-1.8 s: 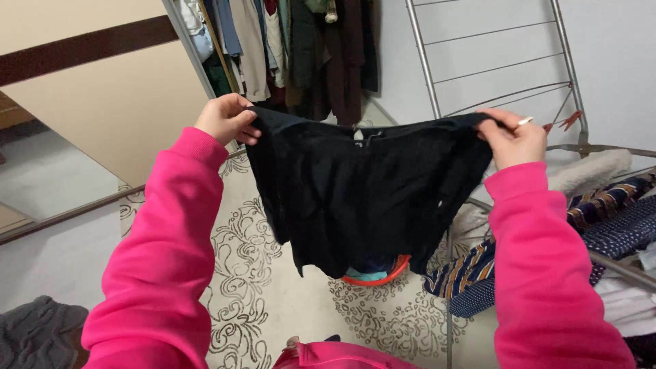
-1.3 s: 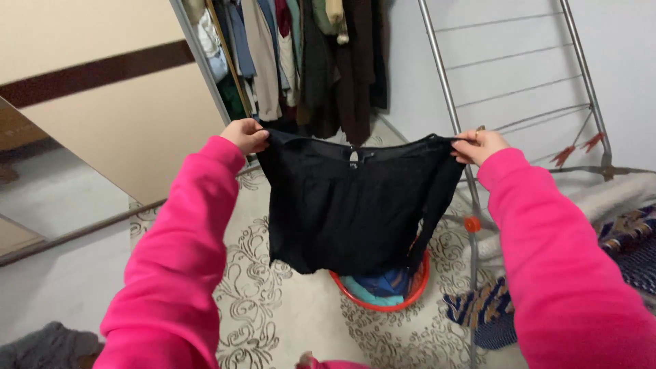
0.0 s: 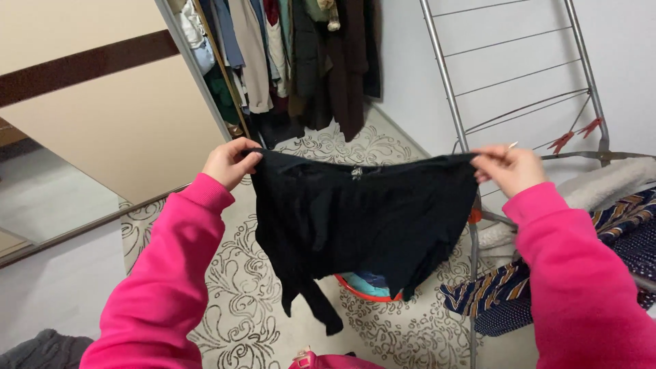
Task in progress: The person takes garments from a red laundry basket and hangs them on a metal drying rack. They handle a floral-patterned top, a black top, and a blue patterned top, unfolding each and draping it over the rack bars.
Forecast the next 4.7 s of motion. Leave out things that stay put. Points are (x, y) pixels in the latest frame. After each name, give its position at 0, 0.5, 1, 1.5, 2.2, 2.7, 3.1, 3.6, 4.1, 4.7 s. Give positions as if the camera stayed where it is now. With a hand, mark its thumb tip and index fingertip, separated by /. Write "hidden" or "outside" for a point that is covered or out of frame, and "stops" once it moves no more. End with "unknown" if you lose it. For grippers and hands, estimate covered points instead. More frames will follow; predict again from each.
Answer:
black long-sleeved top: (359, 220) (367, 216) (377, 215) (383, 241) (427, 247) (467, 229) (541, 225) outside outside outside
left hand: (258, 155)/(260, 155) (266, 146)/(268, 146) (284, 143)/(282, 147) (346, 144)/(349, 145) (465, 186)/(468, 164) (534, 147)/(532, 135) outside outside unknown
right hand: (475, 161)/(472, 153) (499, 150)/(499, 141) (508, 145)/(517, 142) (489, 154)/(494, 144) (482, 168)/(480, 157) (537, 205)/(571, 164) (521, 265)/(610, 210) (525, 286)/(578, 273) outside outside

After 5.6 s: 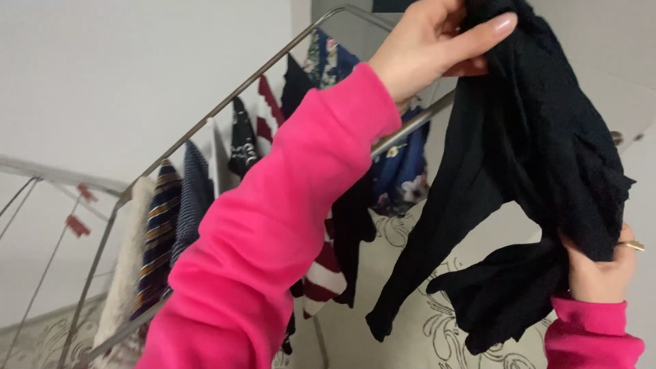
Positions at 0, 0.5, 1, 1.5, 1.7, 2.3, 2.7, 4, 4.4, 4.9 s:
black long-sleeved top: (538, 159) (588, 151) (507, 90) (450, 85) (444, 87) (441, 95) (447, 90) (438, 42) (421, 36) (385, 38)
left hand: (507, 25)/(512, 11) outside outside (505, 12)/(511, 9) (492, 20)/(495, 19) (466, 12)/outside outside outside outside outside
right hand: (563, 232)/(599, 217) (574, 215)/(613, 212) (553, 157)/(569, 145) (509, 10)/outside (483, 11)/outside outside (600, 16)/(637, 7) outside outside (438, 36)/(448, 35)

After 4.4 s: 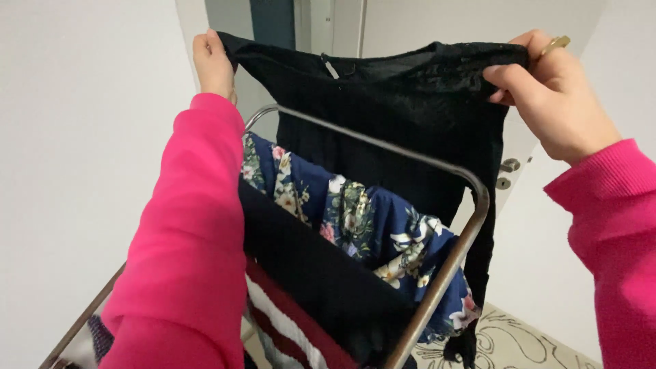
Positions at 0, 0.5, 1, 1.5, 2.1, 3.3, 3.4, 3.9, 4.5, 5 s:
black long-sleeved top: (384, 138) (352, 149) (349, 164) (348, 165) (357, 159) (373, 157) (367, 156) (397, 167) (405, 166) (422, 182)
left hand: (207, 33)/(219, 47) (177, 94)/(185, 107) (160, 148)/(168, 154) (195, 173)/(192, 180) (269, 104)/(268, 107) (319, 171)/(305, 163) (322, 173)/(307, 165) (341, 170)/(332, 176) (461, 248)/(461, 231) (555, 254)/(524, 198)
right hand: (492, 69)/(504, 68) (450, 164)/(461, 161) (405, 244)/(406, 237) (407, 222)/(406, 221) (420, 175)/(428, 164) (406, 196)/(399, 189) (410, 183)/(410, 182) (519, 217)/(533, 218) (457, 321)/(476, 335) (527, 220)/(525, 195)

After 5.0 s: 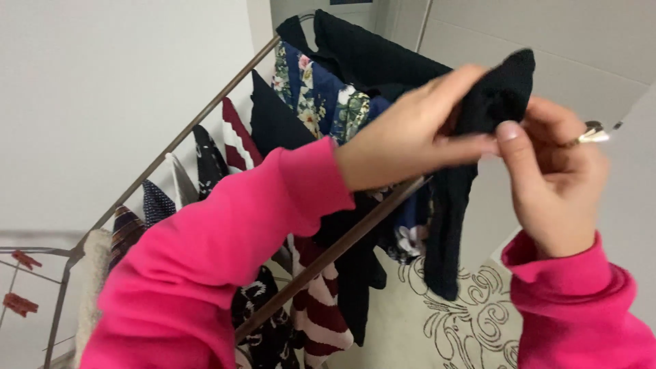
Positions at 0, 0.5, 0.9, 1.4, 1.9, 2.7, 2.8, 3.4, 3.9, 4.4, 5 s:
black long-sleeved top: (400, 70) (422, 87) (436, 88) (412, 71) (392, 61) (421, 68) (424, 66) (414, 72) (408, 75) (410, 85) (410, 87)
left hand: (499, 145)/(496, 94) (447, 39)/outside (441, 51)/(423, 8) (424, 91)/(418, 53) (411, 96)/(420, 91) (457, 127)/(413, 129) (458, 142)/(417, 137) (471, 172)/(468, 176) (449, 148)/(420, 151) (366, 36)/(369, 41) (296, 32)/(296, 35)
right hand: (508, 130)/(516, 103) (449, 213)/(475, 190) (554, 144)/(586, 137) (450, 103)/(443, 76) (445, 111)/(448, 119) (472, 98)/(467, 91) (488, 100)/(480, 99) (479, 134)/(502, 90) (496, 129)/(493, 110) (521, 108)/(492, 104) (460, 36)/(443, 46)

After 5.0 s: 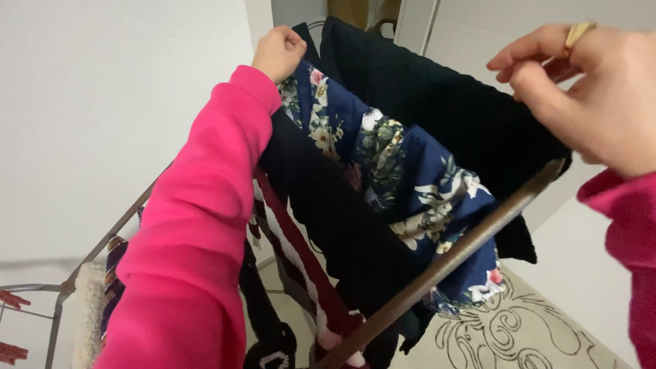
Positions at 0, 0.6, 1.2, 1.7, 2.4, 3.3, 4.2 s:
black long-sleeved top: (430, 103) (426, 103) (410, 105) (377, 84) (379, 97) (385, 97) (395, 113)
left hand: (302, 42)/(301, 45) (299, 38)/(287, 37) (286, 39)/(296, 36) (319, 44)/(318, 35) (301, 67)/(305, 50) (270, 43)/(273, 42) (337, 58)/(332, 38)
right hand: (523, 62)/(497, 72) (471, 53)/(455, 66) (400, 50)/(393, 50) (366, 40)/(352, 21) (371, 63)/(352, 43) (375, 62)/(364, 39) (384, 99)/(356, 70)

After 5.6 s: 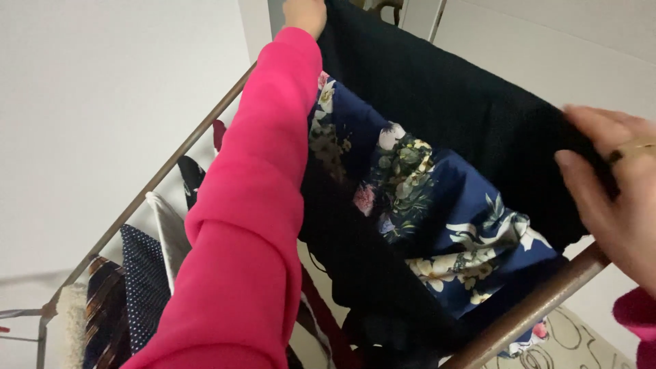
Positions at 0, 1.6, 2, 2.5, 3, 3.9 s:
black long-sleeved top: (461, 113) (441, 153) (441, 153) (441, 153) hidden hidden
left hand: outside/(320, 8) (247, 49)/(262, 51) (189, 118)/(210, 116) outside outside unknown

